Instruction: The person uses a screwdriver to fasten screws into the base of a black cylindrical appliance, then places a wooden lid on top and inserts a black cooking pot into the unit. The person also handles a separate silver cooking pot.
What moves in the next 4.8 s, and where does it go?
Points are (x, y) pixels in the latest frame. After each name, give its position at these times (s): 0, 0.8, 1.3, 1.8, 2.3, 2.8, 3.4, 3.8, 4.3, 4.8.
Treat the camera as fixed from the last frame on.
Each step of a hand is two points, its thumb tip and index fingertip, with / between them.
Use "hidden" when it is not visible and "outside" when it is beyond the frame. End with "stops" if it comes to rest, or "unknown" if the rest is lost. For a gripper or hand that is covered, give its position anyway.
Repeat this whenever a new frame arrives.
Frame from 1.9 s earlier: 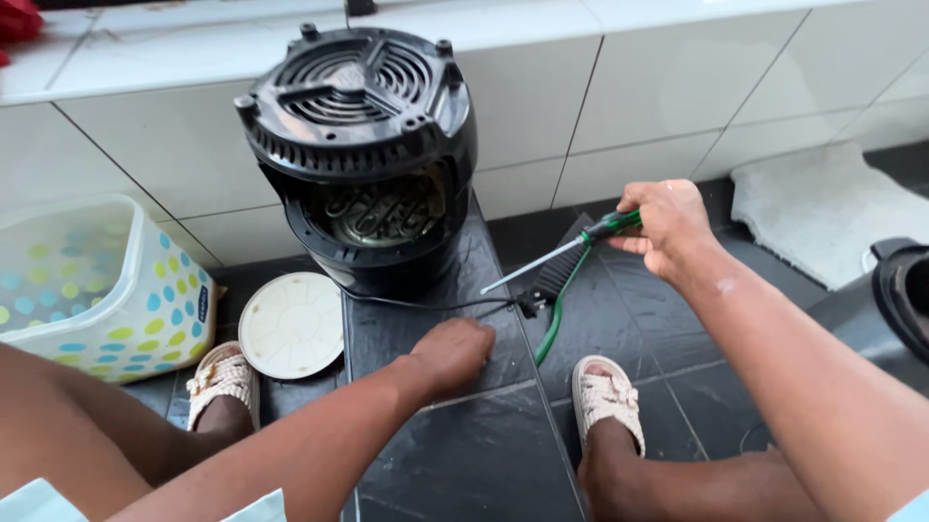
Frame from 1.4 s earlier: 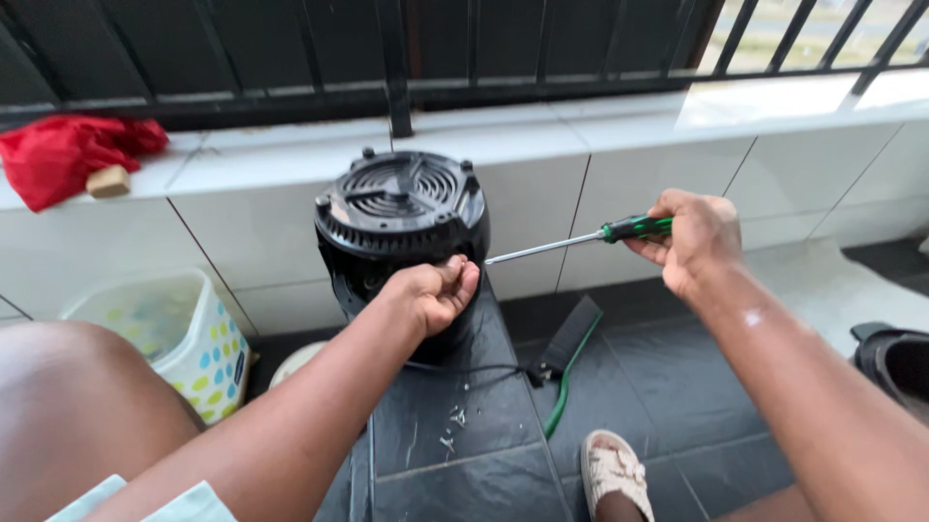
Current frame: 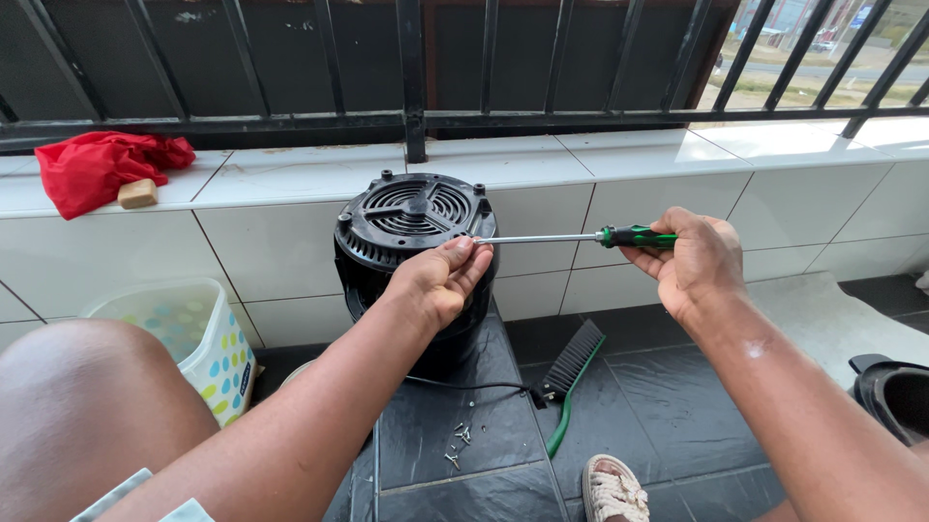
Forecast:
green-handled screwdriver: (598, 236) (586, 241) (584, 257) (604, 249) (608, 236) (590, 217) (588, 229) (586, 233) (584, 240) (587, 243)
black cylindrical air fryer: (417, 257) (417, 257) (417, 257) (418, 265) (445, 280) (461, 281) (465, 280) (469, 282) (459, 270) (463, 276)
small silver screw: (475, 241) (470, 245) (473, 219) (488, 216) (489, 216) (470, 211) (471, 224) (465, 230) stops
left hand: (465, 242)/(470, 239) (461, 245)/(463, 244) (466, 250)/(470, 247) (441, 237)/(437, 248) (401, 245)/(406, 254) (448, 258)/(429, 265) (466, 311)/(450, 300) (497, 334)/(439, 290) (467, 306)/(440, 286) (452, 270)/(422, 282)
right hand: (663, 218)/(672, 220) (641, 228)/(653, 224) (641, 259)/(639, 264) (665, 249)/(663, 254) (676, 229)/(673, 235) (659, 206)/(658, 210) (657, 217)/(658, 220) (654, 219)/(654, 224) (651, 229)/(652, 230) (653, 231)/(654, 233)

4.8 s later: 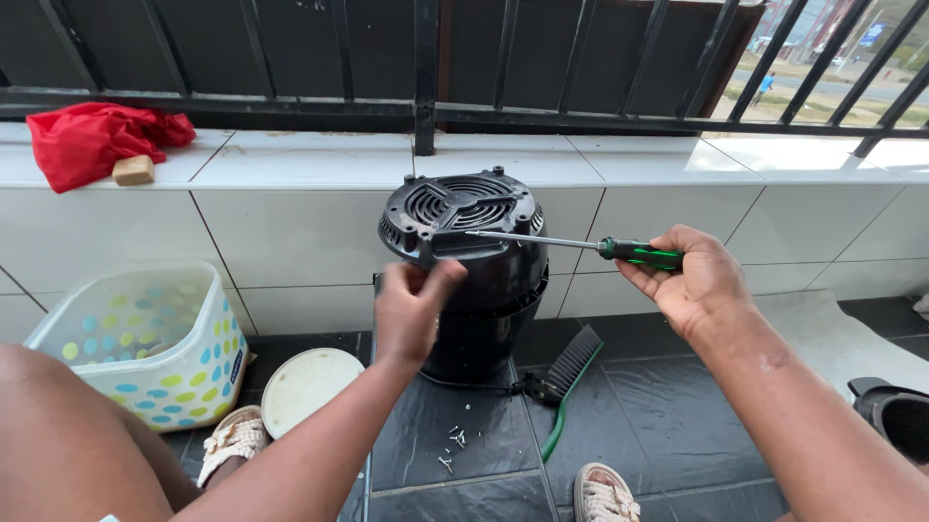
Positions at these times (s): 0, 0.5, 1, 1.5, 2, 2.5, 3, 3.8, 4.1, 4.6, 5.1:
green-handled screwdriver: (597, 246) (611, 262) (610, 267) (540, 375) (487, 414) stops
black cylindrical air fryer: (467, 273) (466, 275) (466, 271) (472, 267) (472, 266) (472, 266) (477, 267) (477, 261) (483, 261) (482, 267) (490, 260)
small silver screw: (470, 232) (488, 248) (487, 252) (443, 369) hidden hidden hidden hidden hidden hidden hidden
left hand: (458, 267)/(425, 277) (434, 215)/(429, 233) (410, 208)/(406, 252) (393, 211)/(411, 245) (399, 381)/(388, 381) (445, 319)/(418, 284) (469, 310)/(458, 293) (409, 247)/(413, 257) (409, 198)/(404, 212) (413, 199)/(419, 204) (424, 190)/(427, 203)
right hand: (662, 237)/(663, 239) (674, 253)/(675, 257) (668, 258)/(665, 262) (589, 363)/(586, 363) (533, 411)/(534, 411) (520, 415)/(542, 431) (526, 265)/(571, 218) (539, 231)/(528, 219) (555, 234)/(539, 224) (536, 234)/(563, 189) (545, 213)/(550, 215)

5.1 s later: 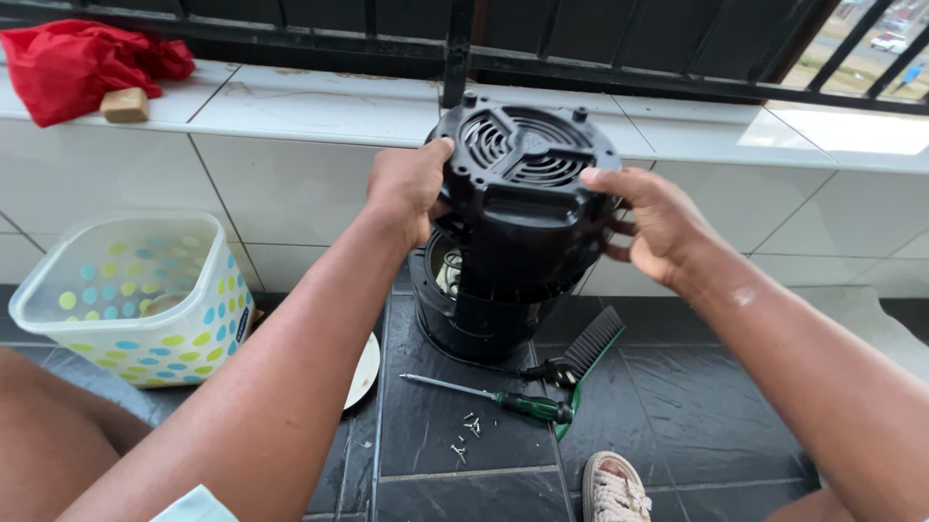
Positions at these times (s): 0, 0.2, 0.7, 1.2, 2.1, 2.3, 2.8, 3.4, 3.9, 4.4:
black cylindrical air fryer: (515, 228) (509, 233) (507, 239) (508, 237) (501, 238) (498, 238) (498, 238) (492, 241) (471, 233) (461, 235)
left hand: (450, 142)/(452, 158) (445, 151)/(436, 178) (446, 166)/(441, 189) (438, 150)/(444, 168) (490, 290)/(483, 255) (486, 293)/(486, 262) (491, 296)/(486, 262) (484, 304)/(492, 264) (417, 281)/(426, 252) (380, 204)/(396, 247)
right hand: (589, 180)/(592, 182) (575, 195)/(574, 198) (556, 218)/(587, 201) (563, 202)/(575, 196) (557, 206)/(590, 197) (557, 203)/(593, 196) (561, 204)/(584, 208) (573, 189)/(578, 183) (567, 207)/(553, 194) (543, 265)/(551, 227)

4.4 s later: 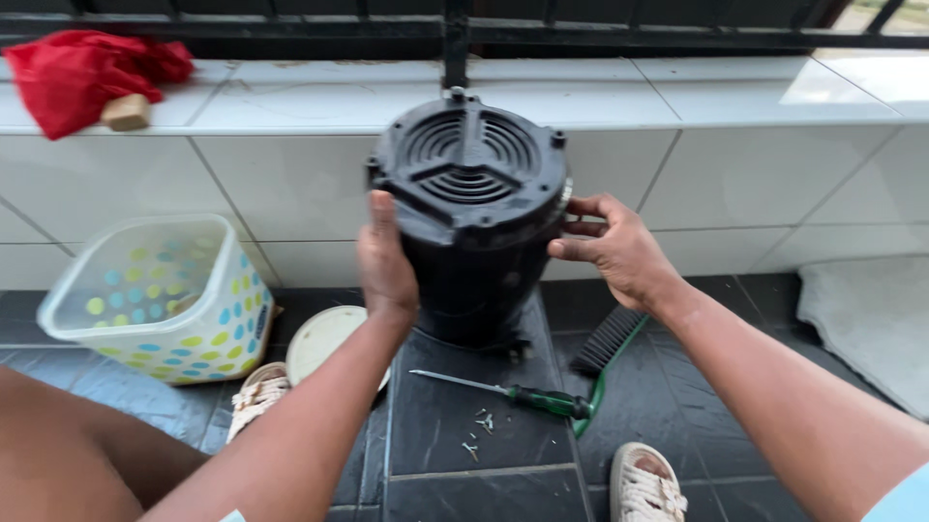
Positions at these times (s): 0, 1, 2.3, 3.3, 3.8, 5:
left hand: (378, 192)/(401, 237) (346, 192)/(384, 195) (343, 188)/(381, 198) (351, 187)/(393, 206) (351, 204)/(396, 238) (359, 205)/(422, 228)
right hand: (556, 248)/(565, 207) (546, 239)/(550, 226) (558, 235)/(547, 209) (584, 161)/(534, 190) (535, 129)/(533, 133) (484, 265)/(488, 184)

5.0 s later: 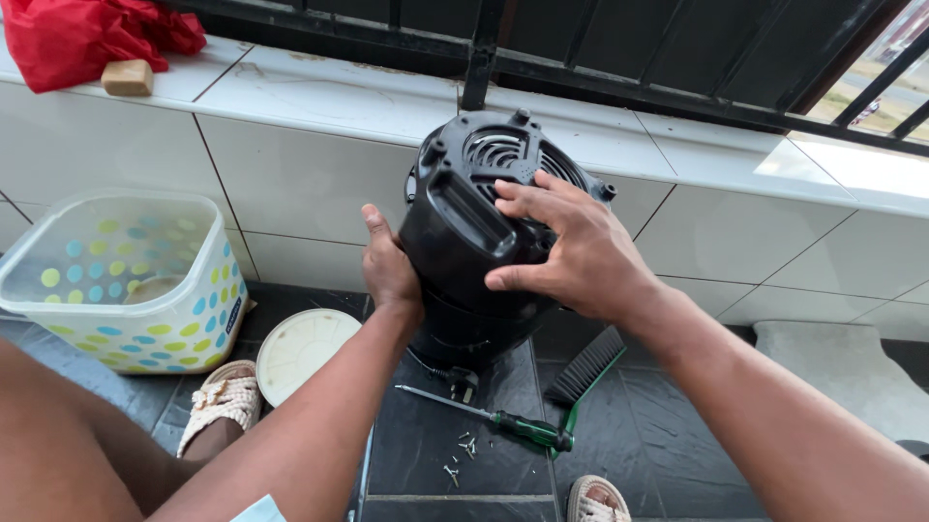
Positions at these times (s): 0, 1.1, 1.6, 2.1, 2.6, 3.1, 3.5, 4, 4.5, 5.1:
black cylindrical air fryer: (493, 242) (494, 250) (495, 252) (494, 252) (493, 249) (496, 247) (500, 248) (507, 246) (513, 245) (508, 251)
left hand: (365, 211)/(422, 242) (394, 212)/(433, 220) (393, 197)/(440, 227) (399, 199)/(431, 249) (393, 213)/(437, 231) (405, 216)/(427, 239) (399, 162)/(432, 184) (417, 167)/(426, 181) (428, 170)/(424, 189) (445, 169)/(454, 177)
right hand: (494, 290)/(505, 213) (492, 283)/(489, 209) (504, 283)/(497, 213) (507, 289)/(494, 218) (511, 289)/(493, 221) (519, 288)/(501, 225) (563, 183)/(609, 174) (565, 181)/(576, 164) (583, 175)/(591, 167) (576, 172)/(557, 177)

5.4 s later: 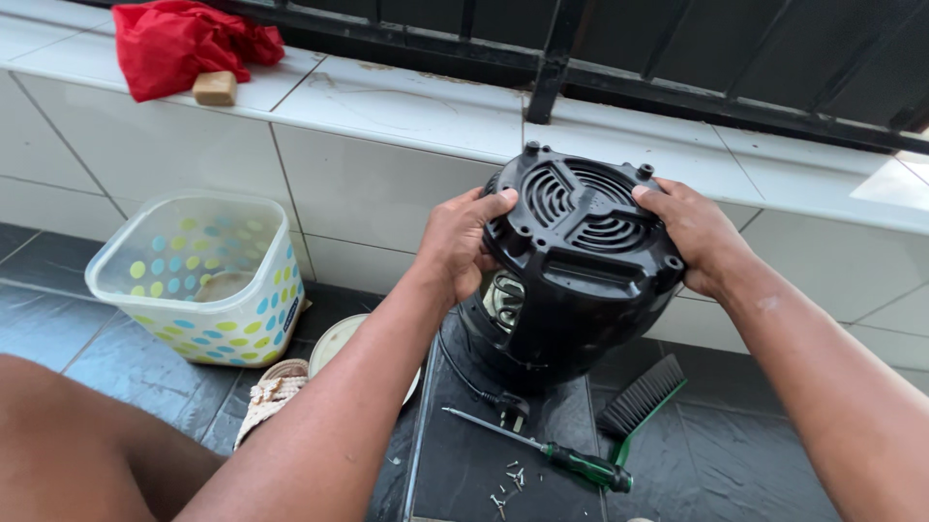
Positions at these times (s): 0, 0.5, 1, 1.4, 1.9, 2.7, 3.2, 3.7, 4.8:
left hand: (511, 193)/(515, 196) (542, 198)/(495, 186) (538, 188)/(518, 183) (529, 178)/(518, 181) (541, 304)/(554, 274) (561, 342)/(553, 337) (565, 341)/(557, 321) (579, 337)/(551, 303) (581, 338)/(552, 293)
right hand: (639, 192)/(623, 195) (658, 180)/(636, 194) (585, 311)/(617, 218) (572, 330)/(605, 235) (557, 342)/(612, 237) (541, 334)/(568, 204) (542, 336)/(566, 209) (543, 329)/(571, 210) (587, 365)/(556, 203)

